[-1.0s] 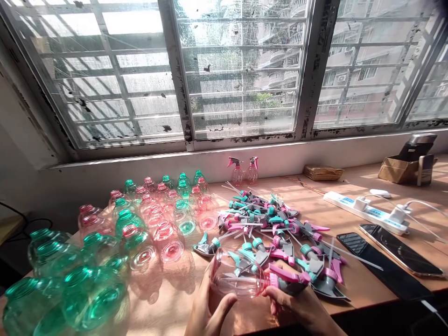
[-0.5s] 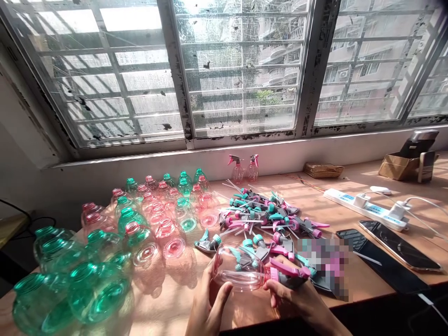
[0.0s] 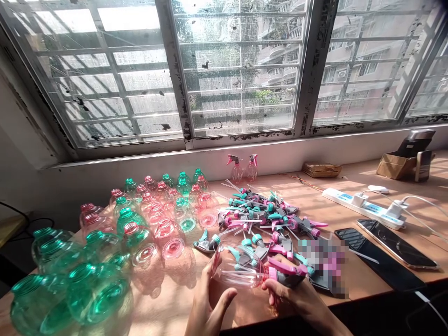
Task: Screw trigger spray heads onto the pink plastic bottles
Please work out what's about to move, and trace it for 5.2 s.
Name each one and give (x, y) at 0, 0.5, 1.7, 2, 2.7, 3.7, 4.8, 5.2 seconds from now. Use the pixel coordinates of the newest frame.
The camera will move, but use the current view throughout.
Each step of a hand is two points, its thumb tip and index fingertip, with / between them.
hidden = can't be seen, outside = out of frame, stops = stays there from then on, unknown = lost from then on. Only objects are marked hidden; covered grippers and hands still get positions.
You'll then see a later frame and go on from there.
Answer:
left hand: (229, 285)/(219, 256) (229, 284)/(218, 256) (227, 283)/(219, 262) (230, 286)/(218, 262) (228, 285)/(220, 268) (227, 284)/(217, 259) (229, 291)/(219, 267) (221, 281)/(221, 258)
right hand: (263, 279)/(264, 277) (264, 278)/(265, 285) (266, 277)/(265, 287) (267, 277)/(265, 287) (268, 277)/(265, 291) (264, 277)/(267, 282) (275, 273)/(269, 292) (272, 271)/(270, 295)

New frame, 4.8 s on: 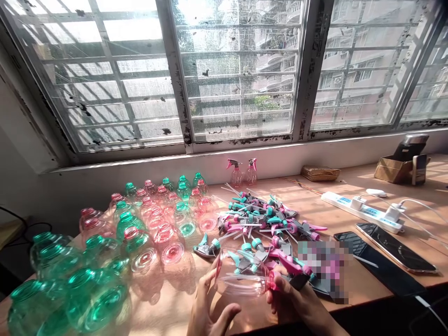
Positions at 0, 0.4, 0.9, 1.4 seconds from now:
pink and grey trigger spray head: (290, 276) (288, 277) (287, 291) (291, 279)
left hand: (229, 296)/(219, 271) (221, 286)/(221, 262) (217, 284)/(212, 262) (235, 316)/(216, 261)
right hand: (275, 277)/(270, 297) (272, 276)/(270, 300) (265, 293)/(266, 290) (277, 276)/(273, 284)

